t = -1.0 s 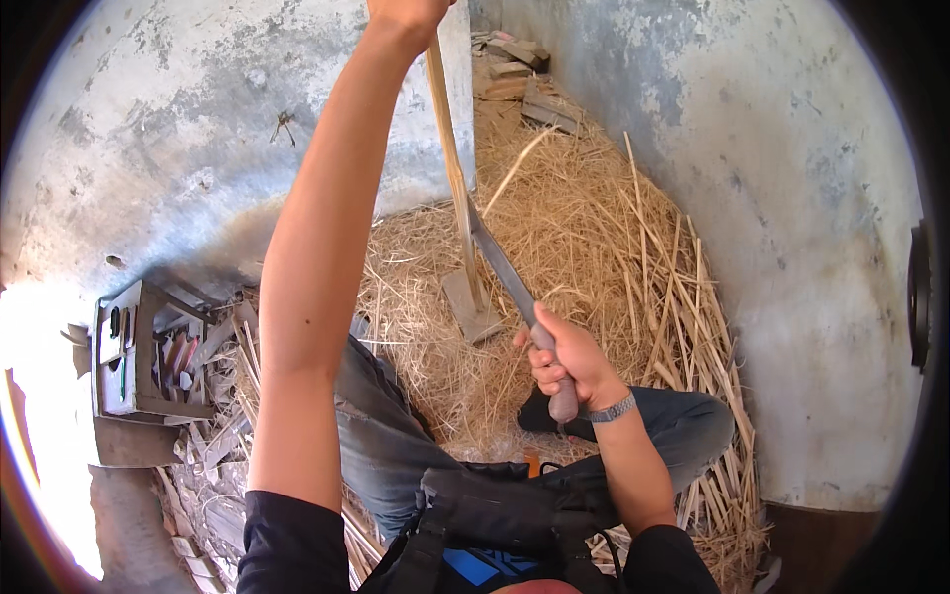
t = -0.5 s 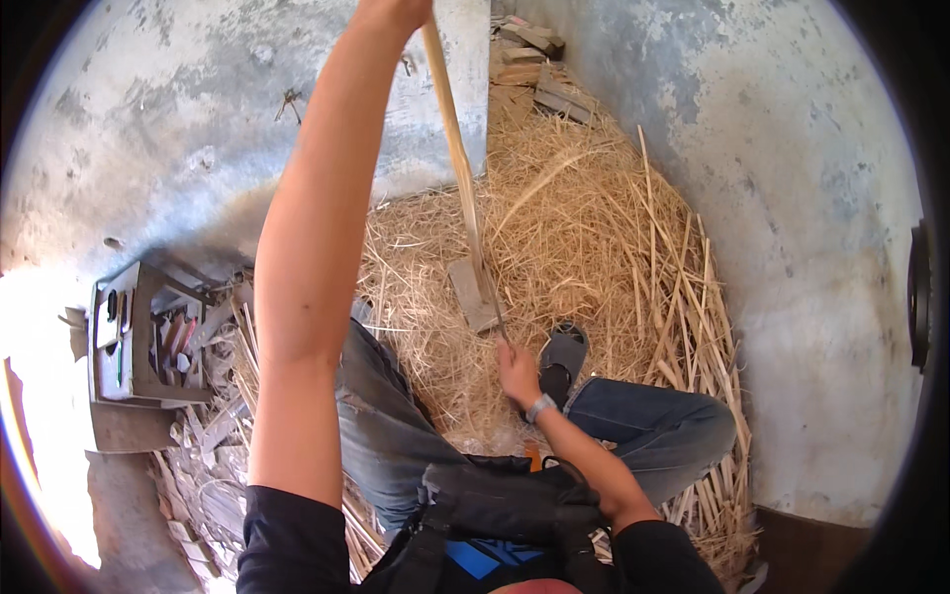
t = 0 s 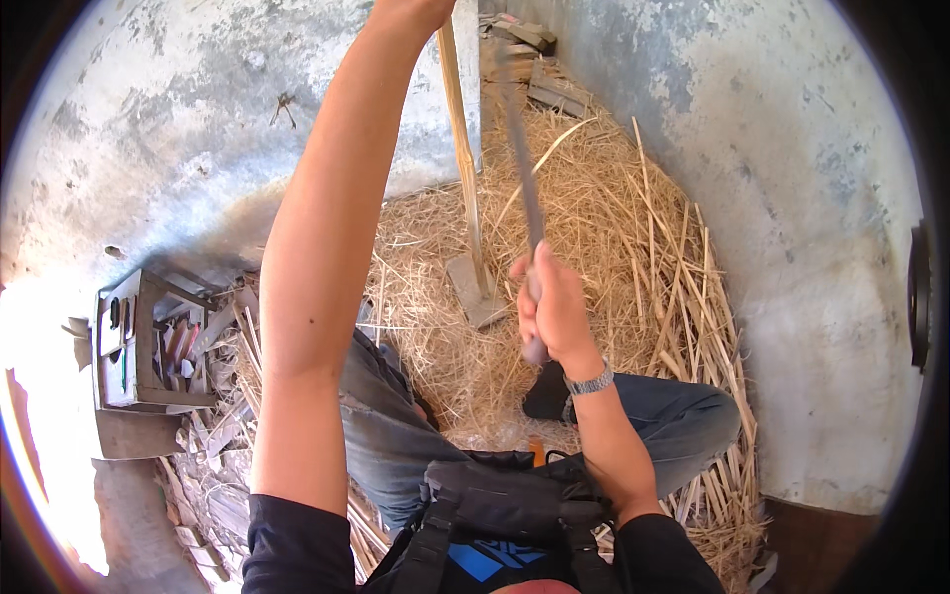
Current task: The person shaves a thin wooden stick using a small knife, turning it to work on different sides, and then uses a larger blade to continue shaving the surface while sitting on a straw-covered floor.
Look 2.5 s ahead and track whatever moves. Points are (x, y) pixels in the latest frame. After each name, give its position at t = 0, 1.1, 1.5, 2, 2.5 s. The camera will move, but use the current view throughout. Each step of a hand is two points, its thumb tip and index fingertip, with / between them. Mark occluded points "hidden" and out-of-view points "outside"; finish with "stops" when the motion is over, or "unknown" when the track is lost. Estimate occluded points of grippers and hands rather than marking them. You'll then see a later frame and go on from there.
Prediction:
long thin wooden stick: (463, 156) (424, 145) (424, 147) stops
large knife with wooden handle: (531, 215) (485, 317) (503, 321) (510, 315) (500, 350)
right hand: (541, 249)/(516, 283) (493, 333)/(489, 346) (508, 321)/(502, 346) (519, 301)/(513, 326) (501, 374)/(495, 397)

